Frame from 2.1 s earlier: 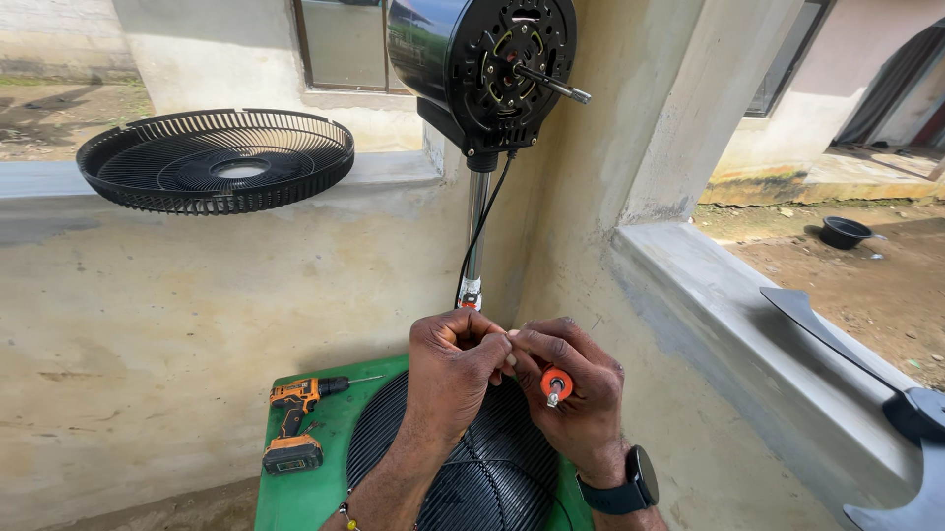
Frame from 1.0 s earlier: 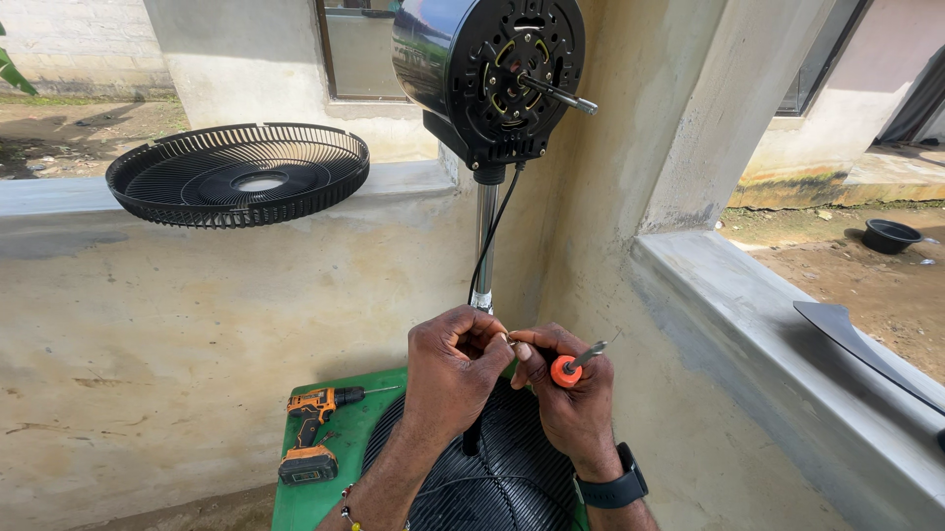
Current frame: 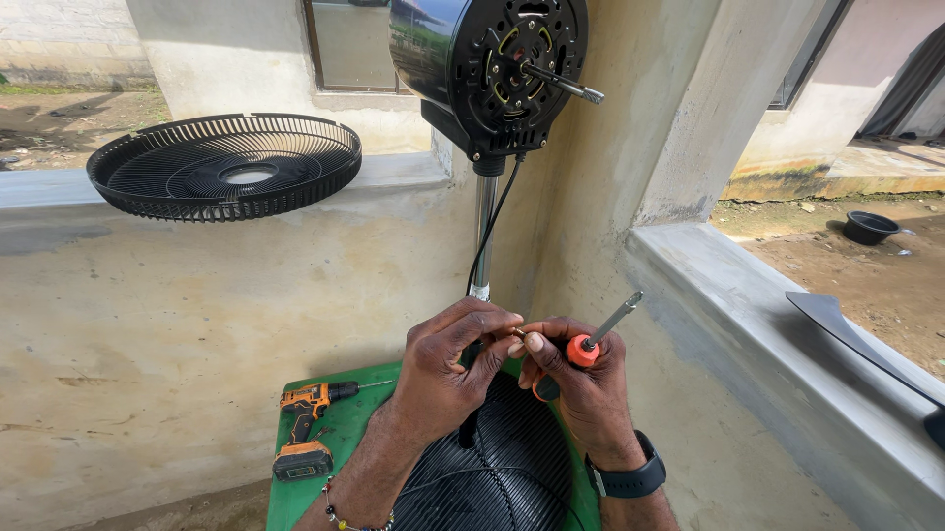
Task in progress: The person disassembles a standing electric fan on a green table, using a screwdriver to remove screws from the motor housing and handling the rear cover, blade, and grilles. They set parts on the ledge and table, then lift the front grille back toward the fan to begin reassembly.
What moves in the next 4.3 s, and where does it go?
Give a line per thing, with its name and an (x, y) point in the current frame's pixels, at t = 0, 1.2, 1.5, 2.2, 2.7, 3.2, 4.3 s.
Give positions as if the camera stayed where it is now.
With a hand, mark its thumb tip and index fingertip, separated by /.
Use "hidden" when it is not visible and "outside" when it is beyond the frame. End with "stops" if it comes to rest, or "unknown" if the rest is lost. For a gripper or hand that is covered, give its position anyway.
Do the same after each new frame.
orange and black screwdriver: (583, 351) (606, 275) (603, 282) (616, 245) (660, 185) (670, 143) (650, 58)
small metal screw: (518, 333) (552, 192) (542, 197) (552, 156) (567, 75) outside outside
left hand: (510, 337)/(517, 320) (531, 190)/(541, 191) (524, 195)/(534, 199) (543, 148)/(555, 145) (546, 62)/(571, 63) (566, 71)/(568, 42) (515, 5)/outside
right hand: (534, 337)/(519, 332) (570, 271)/(602, 280) (566, 277)/(599, 278) (577, 268)/(619, 223) (679, 248)/(719, 207) (687, 204)/(722, 165) (665, 108)/(699, 64)

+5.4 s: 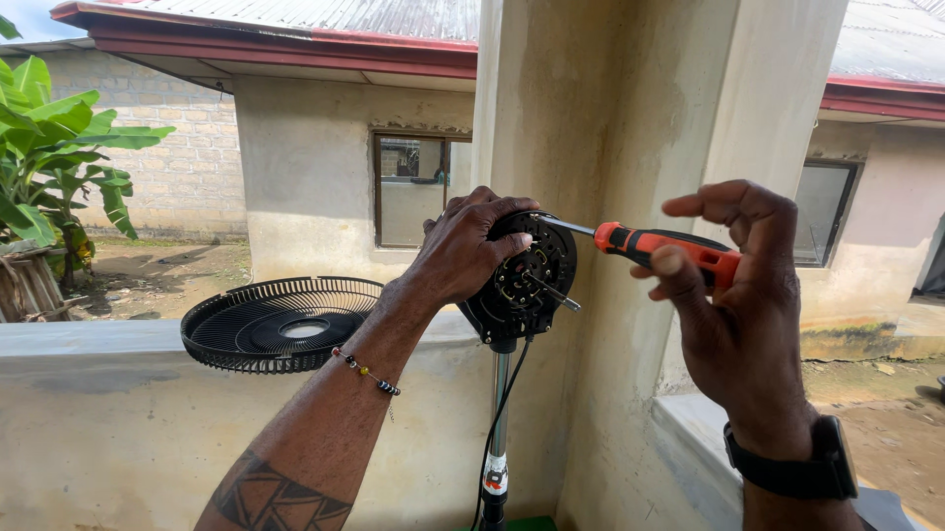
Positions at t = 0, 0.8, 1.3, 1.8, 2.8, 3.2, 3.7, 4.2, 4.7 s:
orange and black screwdriver: (623, 240) (622, 241) (603, 233) (606, 242) (614, 239) (618, 237) (596, 241) (590, 239) (601, 235)
small metal screw: (534, 215) (539, 217) (521, 209) (530, 212) (528, 214) (531, 216) (517, 215) stops
right hand: (676, 245)/(700, 205) (667, 253)/(701, 233) (624, 267)/(675, 206) (626, 271)/(649, 231) (652, 257)/(677, 236) (659, 245)/(682, 219) (615, 273)/(654, 217) (609, 261)/(654, 214) (617, 244)/(652, 225)

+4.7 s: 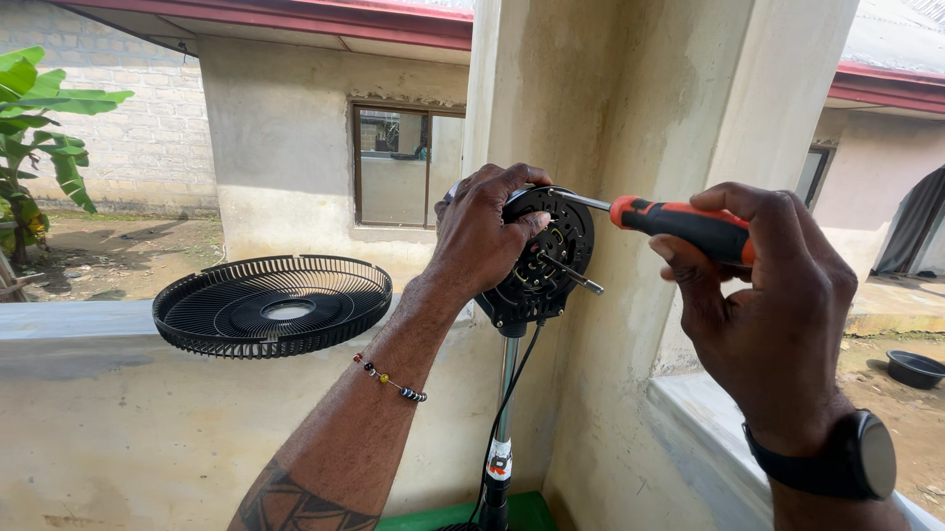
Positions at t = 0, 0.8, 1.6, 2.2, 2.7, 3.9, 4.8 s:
orange and black screwdriver: (639, 215) (635, 214) (634, 217) (629, 221) (633, 212) (654, 270) outside
small metal screw: (552, 190) (552, 187) (555, 189) (558, 193) (555, 191) (531, 187) hidden
left hand: (543, 220)/(543, 186) (542, 220)/(544, 184) (540, 220)/(543, 182) (541, 221)/(543, 181) (537, 219)/(541, 179) (504, 276)/(460, 248) outside
right hand: (660, 226)/(697, 206) (654, 245)/(711, 199) (644, 242)/(684, 201) (644, 266)/(690, 207) (640, 236)/(700, 200) (594, 276)/(592, 270) outside

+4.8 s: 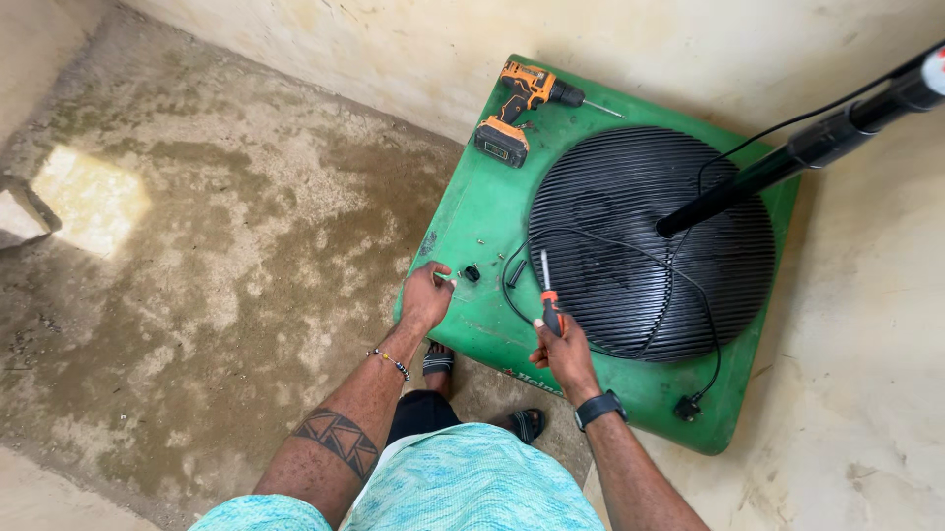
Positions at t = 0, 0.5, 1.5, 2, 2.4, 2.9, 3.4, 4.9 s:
orange and black screwdriver: (549, 302) (517, 216) (511, 205) stops
round black knob: (471, 273) (480, 284) (463, 278) (478, 268) (564, 262) (626, 279) (563, 199) (636, 254)
slim black cylindrical knob: (515, 273) (515, 273) (515, 273) (538, 279) (607, 282) (605, 295) (604, 305) (529, 282)
left hand: (455, 281)/(448, 267) (486, 298)/(477, 268) (472, 290)/(459, 276) (485, 280)/(486, 256) (549, 272)/(581, 254) (624, 267)/(634, 248) (570, 182)/(561, 194) (656, 176)/(662, 158)
right hand: (536, 320)/(541, 325) (510, 243)/(534, 237) (523, 290)/(539, 294) (539, 280)/(535, 281) (609, 295)/(603, 283) (666, 275)/(670, 279) (593, 305)/(592, 306) (626, 254)/(631, 252)

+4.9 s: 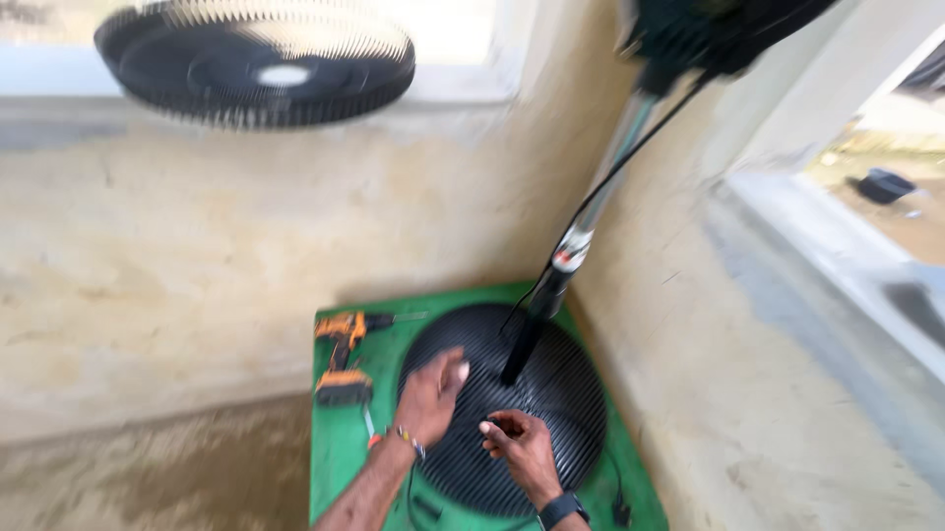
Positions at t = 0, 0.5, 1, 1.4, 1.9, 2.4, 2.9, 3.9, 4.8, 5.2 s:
black fan motor head: (716, 22) outside outside outside outside outside outside outside hidden hidden
round black knob: (492, 425) (561, 377) (659, 310) hidden hidden hidden hidden hidden hidden hidden
left hand: (467, 369)/(463, 352) (612, 97)/(642, 102) (631, 111)/(603, 110) (659, 107)/(609, 76) (804, 16)/outside (741, 19)/outside (724, 21)/outside (728, 19)/outside (343, 424)/(339, 412) (386, 527)/(375, 522)

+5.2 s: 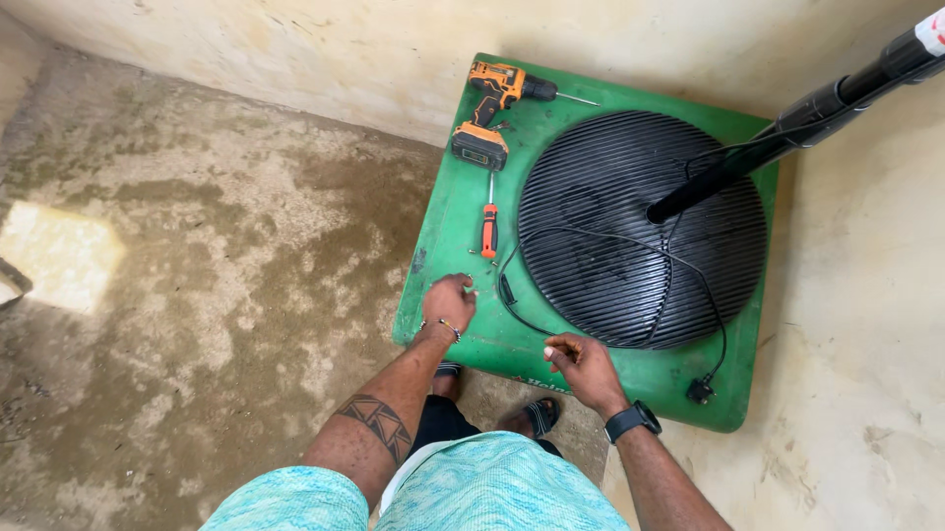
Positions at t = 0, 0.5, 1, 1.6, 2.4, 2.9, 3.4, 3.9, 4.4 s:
slim black cylindrical knob: (506, 291) (520, 290) (652, 229) hidden hidden hidden hidden hidden hidden
left hand: (478, 290)/(471, 281) (523, 303)/(513, 300) (628, 263)/(632, 243) unknown
right hand: (548, 351)/(548, 343) (567, 361)/(569, 353) (635, 243)/(639, 234) unknown

